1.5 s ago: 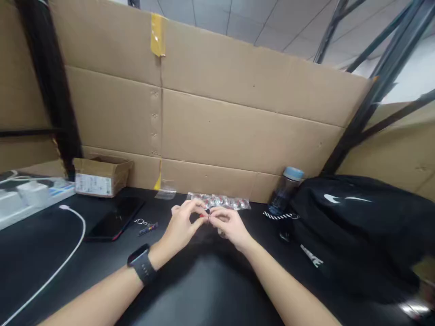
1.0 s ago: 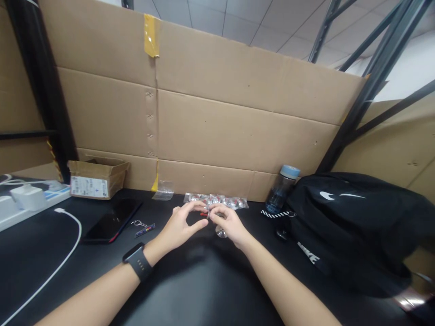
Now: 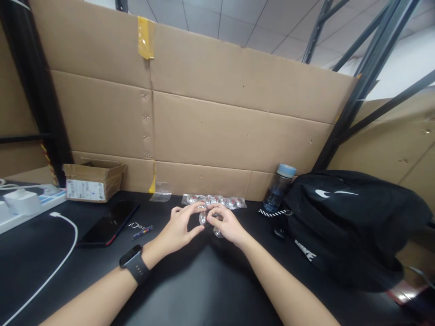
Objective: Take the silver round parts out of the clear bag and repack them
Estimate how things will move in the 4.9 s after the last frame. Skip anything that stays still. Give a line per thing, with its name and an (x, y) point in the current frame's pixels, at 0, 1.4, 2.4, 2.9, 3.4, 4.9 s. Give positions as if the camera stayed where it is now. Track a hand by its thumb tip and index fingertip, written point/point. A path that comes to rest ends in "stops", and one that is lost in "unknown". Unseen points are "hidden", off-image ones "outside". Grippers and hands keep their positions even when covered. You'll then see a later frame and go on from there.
silver round part with red stem: (203, 217) (201, 233) stops
silver round part with red stem: (218, 232) (220, 231) (217, 234) (217, 235) (219, 237) (205, 217)
left hand: (203, 226)/(204, 204) (184, 213)/(191, 209) (182, 219)/(178, 222) (179, 219)/(177, 224) (186, 216)/(185, 219) (199, 214)/(200, 216)
right hand: (207, 218)/(209, 221) (219, 238)/(218, 224) (217, 244)/(210, 229) (216, 246)/(210, 231) (223, 248)/(211, 234) (203, 227)/(205, 209)

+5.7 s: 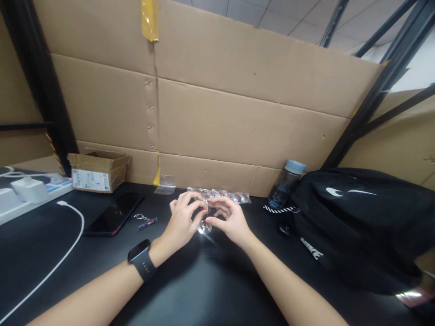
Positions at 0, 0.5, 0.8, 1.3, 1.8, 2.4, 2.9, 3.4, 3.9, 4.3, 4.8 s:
silver round part with red stem: (209, 209) (208, 209) (208, 208) (208, 211) (205, 214) (202, 217) (192, 217) (191, 219) (191, 220) (191, 219) (194, 217)
left hand: (204, 210)/(206, 209) (204, 209)/(206, 210) (204, 208)/(206, 208) (212, 220)/(214, 205) (206, 217)/(210, 210) (206, 216)/(206, 217) (191, 214)/(190, 216) (189, 214)/(191, 219) (189, 216)/(191, 222) (189, 214)/(189, 221) (193, 212)/(191, 218)
right hand: (207, 222)/(211, 202) (208, 222)/(213, 208) (214, 207)/(209, 211) (212, 209)/(212, 213) (212, 209)/(212, 213) (210, 212)/(210, 215) (206, 229)/(201, 219) (207, 230)/(202, 223) (209, 227)/(207, 225) (210, 226)/(211, 227) (212, 225)/(212, 225)

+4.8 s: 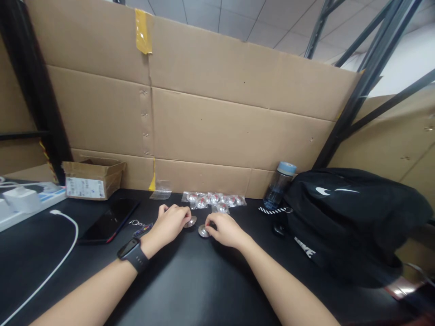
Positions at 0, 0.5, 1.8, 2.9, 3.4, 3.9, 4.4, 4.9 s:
silver round part with red stem: (204, 231) (205, 216) (204, 216) (204, 220) (207, 220) (210, 219) (213, 221) (217, 229)
silver round part with red stem: (190, 221) (199, 216) (201, 216) (201, 220) (203, 220) (207, 218) (210, 222) (214, 231)
small clear plastic bag: (160, 193) hidden hidden (164, 197) (174, 204) (205, 229) (202, 225) (201, 223)
left hand: (189, 216)/(187, 222) (195, 214)/(195, 219) (199, 214)/(198, 216) (171, 208)/(169, 203) (178, 219)/(177, 216) (199, 244)/(203, 242) (200, 248)/(209, 236) (202, 250)/(211, 239)
right hand: (208, 228)/(207, 228) (207, 215)/(207, 218) (204, 216)/(203, 208) (202, 233)/(199, 215) (205, 231)/(199, 215) (211, 228)/(205, 213) (215, 232)/(209, 219) (218, 241)/(213, 225)

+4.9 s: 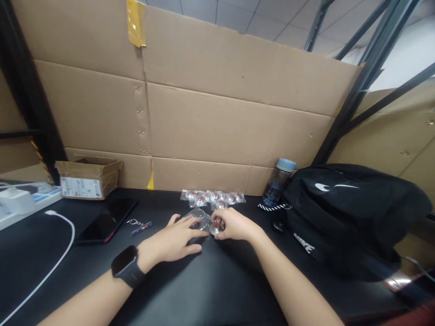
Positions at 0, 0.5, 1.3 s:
silver round part with red stem: (216, 226) (210, 225) (206, 224)
silver round part with red stem: (213, 228) (207, 227) (204, 226)

